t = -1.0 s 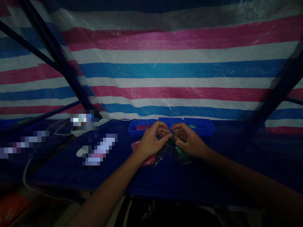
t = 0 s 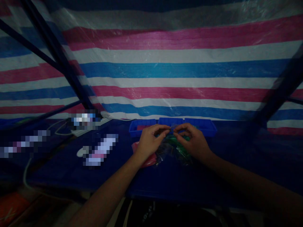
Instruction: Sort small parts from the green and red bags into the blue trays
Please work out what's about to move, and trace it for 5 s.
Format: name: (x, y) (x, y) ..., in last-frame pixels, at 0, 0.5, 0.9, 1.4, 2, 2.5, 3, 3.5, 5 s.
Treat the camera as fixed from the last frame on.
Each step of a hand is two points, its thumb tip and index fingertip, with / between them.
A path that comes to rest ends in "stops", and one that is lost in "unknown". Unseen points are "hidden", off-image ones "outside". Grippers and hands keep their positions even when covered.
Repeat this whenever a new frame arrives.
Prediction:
small clear plastic bag: (171, 132) (171, 134) (170, 132) (170, 135) (170, 135) (172, 134) (178, 126) stops
small green plastic bag: hidden hidden hidden hidden hidden hidden (174, 139) (172, 138) (169, 130)
left hand: (169, 132)/(171, 128) (169, 135)/(173, 133) (169, 132)/(173, 129) (171, 138)/(168, 130) (169, 137)/(167, 130) (172, 135)/(167, 128) (174, 148)/(173, 140) (170, 143)/(172, 136) (171, 135)/(173, 131)
right hand: (176, 134)/(176, 130) (176, 137)/(173, 135) (173, 142)/(167, 139) (174, 137)/(172, 130) (174, 137)/(172, 132) (172, 137)/(174, 131) (181, 125)/(185, 126) (175, 141)/(173, 137) (175, 137)/(171, 132)

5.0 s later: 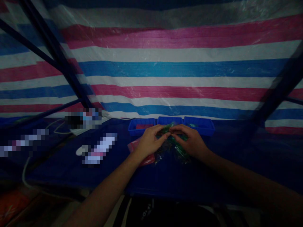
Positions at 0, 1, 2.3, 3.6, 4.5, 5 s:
small green plastic bag: (168, 129) (168, 128) (190, 130) (191, 124) (190, 127) hidden
left hand: (170, 134)/(172, 130) (169, 131)/(170, 127) (171, 135)/(173, 133) (172, 137)/(173, 135) (170, 141)/(174, 139) (179, 147)/(178, 138)
right hand: (174, 136)/(170, 131) (173, 134)/(172, 127) (186, 132)/(186, 126) (191, 124)/(189, 120) (177, 151)/(173, 143) (180, 136)/(178, 136)

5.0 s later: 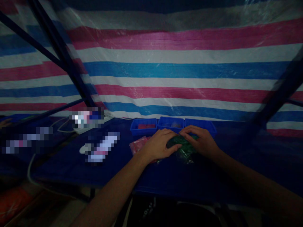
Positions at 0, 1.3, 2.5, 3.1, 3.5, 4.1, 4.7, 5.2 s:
small green plastic bag: (178, 139) (174, 130) (177, 129) (174, 131) (177, 133) (179, 129) (176, 130) (176, 130)
left hand: (181, 146)/(180, 137) (176, 135)/(178, 129) (169, 134)/(179, 132) (177, 134)/(179, 133) (176, 137)/(181, 133) (179, 136)/(181, 129) (176, 133)/(175, 127) (179, 136)/(179, 130)
right hand: (183, 135)/(180, 136) (181, 134)/(179, 131) (186, 132)/(182, 132) (184, 137)/(180, 138) (180, 136)/(179, 127) (181, 136)/(181, 129) stops

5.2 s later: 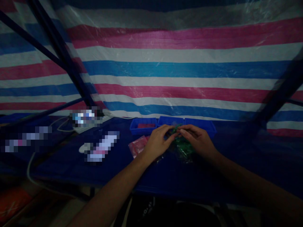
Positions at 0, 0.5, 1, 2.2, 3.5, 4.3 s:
small green plastic bag: (176, 129) (177, 131) (175, 130) (179, 138) (180, 131) (179, 129)
left hand: (179, 136)/(178, 129) (176, 133)/(177, 128) (175, 134)/(177, 129) (169, 137)/(174, 135) (177, 138)/(184, 133) (182, 142)/(183, 130)
right hand: (182, 133)/(179, 130) (182, 133)/(182, 129) (179, 138)/(176, 131) (184, 140)/(180, 139) (184, 131)/(182, 123) (181, 135)/(182, 137)

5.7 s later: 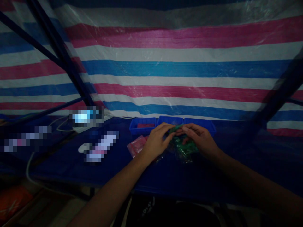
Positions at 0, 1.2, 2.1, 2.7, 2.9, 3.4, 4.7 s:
small green plastic bag: (177, 129) (176, 129) (191, 129) (198, 127) stops
small clear plastic bag: hidden hidden hidden hidden hidden (173, 147) (176, 134)
left hand: (176, 135)/(178, 128) (175, 135)/(176, 121) (175, 135)/(175, 121) (175, 135)/(176, 122) (175, 134)/(176, 123) (175, 135)/(176, 123) (177, 137)/(180, 129)
right hand: (184, 130)/(182, 130) (181, 134)/(181, 125) (185, 132)/(185, 129) (178, 151)/(173, 148) (179, 146)/(173, 145) (174, 158)/(168, 148) (179, 138)/(178, 133)

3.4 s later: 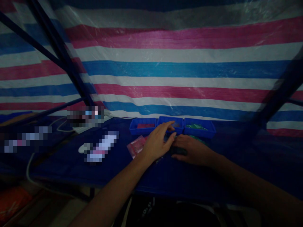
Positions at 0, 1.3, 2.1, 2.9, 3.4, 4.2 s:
small clear plastic bag: (173, 148) (176, 134) (177, 131) (179, 129) (176, 129) (177, 133)
left hand: (175, 135)/(176, 123) (177, 137)/(180, 129) (175, 135)/(178, 127) (176, 135)/(180, 130) (179, 138)/(180, 132) (176, 135)/(179, 135)
right hand: (175, 158)/(168, 148) (179, 138)/(178, 134) (180, 136)/(179, 130) (182, 133)/(184, 128) (179, 139)/(178, 129) (181, 134)/(179, 132)

